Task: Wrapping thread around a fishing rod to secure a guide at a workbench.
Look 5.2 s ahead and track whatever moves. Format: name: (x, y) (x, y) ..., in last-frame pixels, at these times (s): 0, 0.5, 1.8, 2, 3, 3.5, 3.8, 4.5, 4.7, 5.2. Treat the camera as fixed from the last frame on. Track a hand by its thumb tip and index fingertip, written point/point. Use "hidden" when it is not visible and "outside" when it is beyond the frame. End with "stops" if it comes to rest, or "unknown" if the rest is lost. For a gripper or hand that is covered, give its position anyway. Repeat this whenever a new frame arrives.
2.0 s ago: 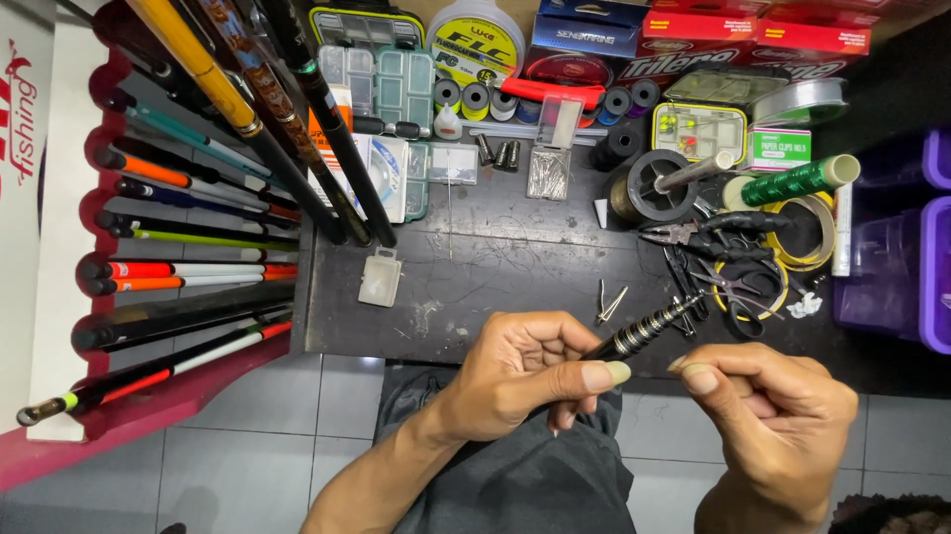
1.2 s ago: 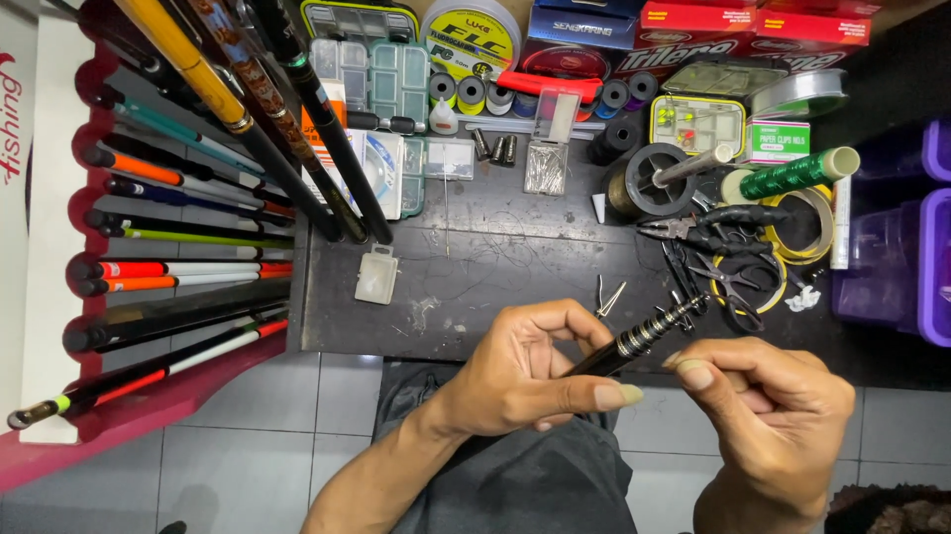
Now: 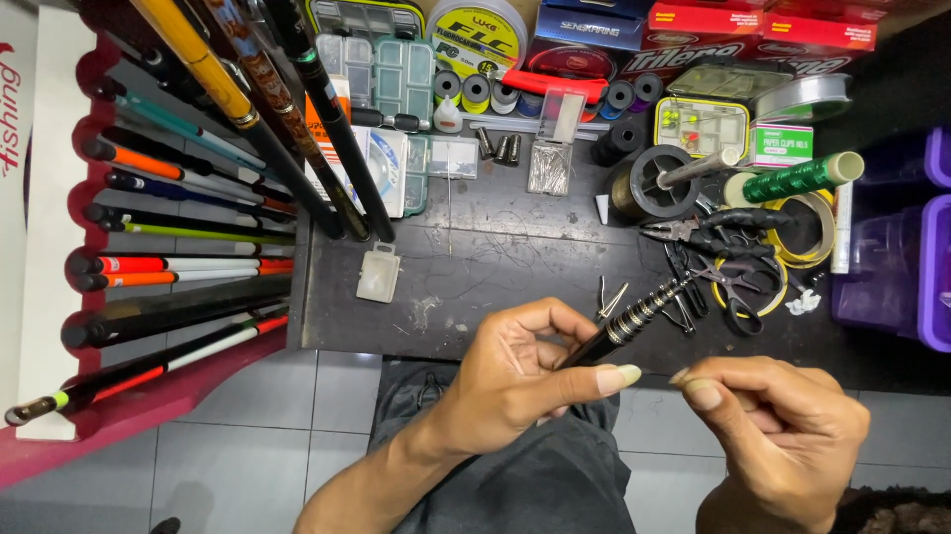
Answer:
black telescopic fishing rod with metal guides: (608, 338) (595, 335) (610, 357) (611, 357) (624, 348) (644, 330) (643, 324) (642, 319) (641, 318) (631, 319)
left hand: (620, 378)/(599, 351) (622, 383)/(596, 355) (607, 390)/(596, 386) (607, 388)/(600, 389) (612, 371)/(618, 395) (627, 349)/(601, 406) (623, 343)/(602, 405) (625, 339)/(600, 398) (624, 338)/(601, 396) (614, 337)/(595, 403)
right hand: (691, 377)/(689, 375) (690, 399)/(694, 402) (679, 376)/(681, 373) (679, 377)/(682, 371) (674, 372)/(675, 370) (677, 375)/(676, 378) (676, 374)/(676, 380) (673, 382)/(671, 374) (672, 378)/(669, 377) (648, 382)/(645, 376)

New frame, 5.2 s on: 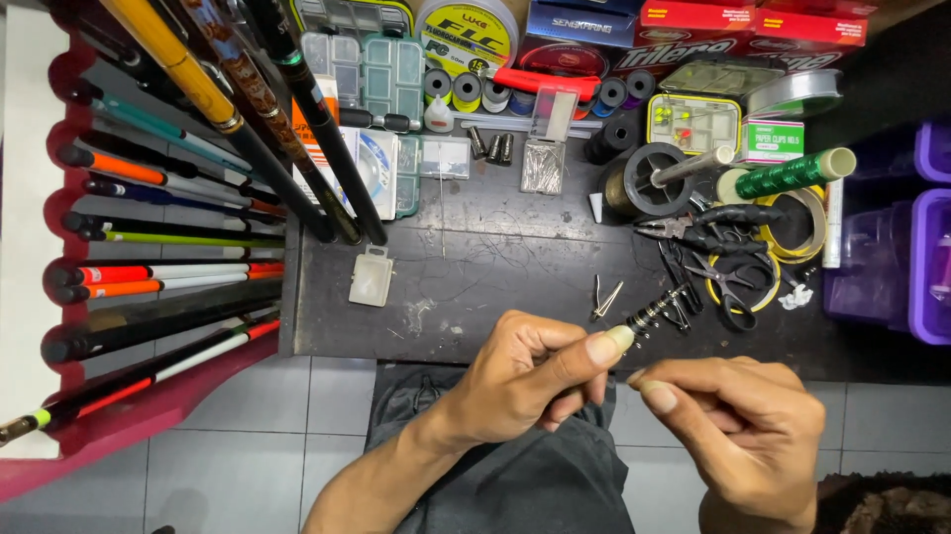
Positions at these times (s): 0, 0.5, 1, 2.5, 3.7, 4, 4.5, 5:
black telescopic fishing rod with metal guides: (632, 323) (590, 357) (576, 366) (584, 355) (603, 361) (607, 358) (603, 364) (607, 367)
left hand: (614, 343)/(596, 409) (598, 333)/(590, 411) (580, 346)/(594, 415) (601, 390)/(567, 377) (603, 388)/(597, 401) (606, 382)/(616, 400) (614, 398)/(621, 395) (613, 405)/(598, 385)
right hand: (649, 385)/(645, 379) (684, 381)/(674, 379) (673, 384)/(671, 379) (667, 389)/(676, 382) (670, 391)/(676, 381) (674, 389)/(679, 383) (674, 392)/(680, 381) (676, 392)/(687, 384)

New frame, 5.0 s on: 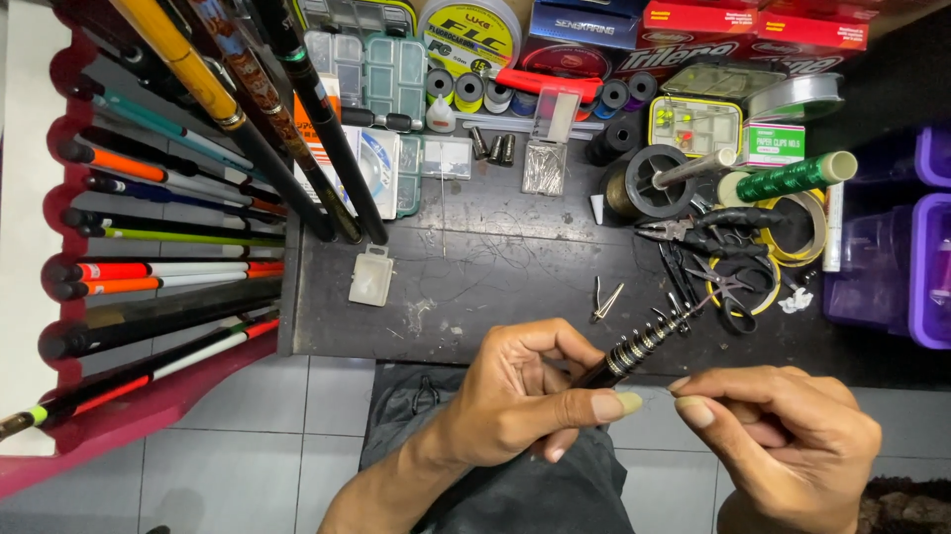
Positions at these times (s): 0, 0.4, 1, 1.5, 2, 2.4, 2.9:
black telescopic fishing rod with metal guides: (608, 368) (609, 369) (614, 377) (613, 375) (612, 379) (603, 355) (571, 332)
left hand: (613, 406)/(598, 386) (616, 406)/(598, 387) (620, 407)/(622, 397) (626, 403)/(634, 390) (650, 394)/(604, 421) (635, 367)/(589, 385) (595, 339)/(562, 356)
right hand: (676, 394)/(687, 386) (681, 394)/(689, 386) (679, 394)/(684, 387) (674, 394)/(680, 386) (671, 388)/(677, 385) (654, 371)/(657, 366) (611, 231)/(578, 219)

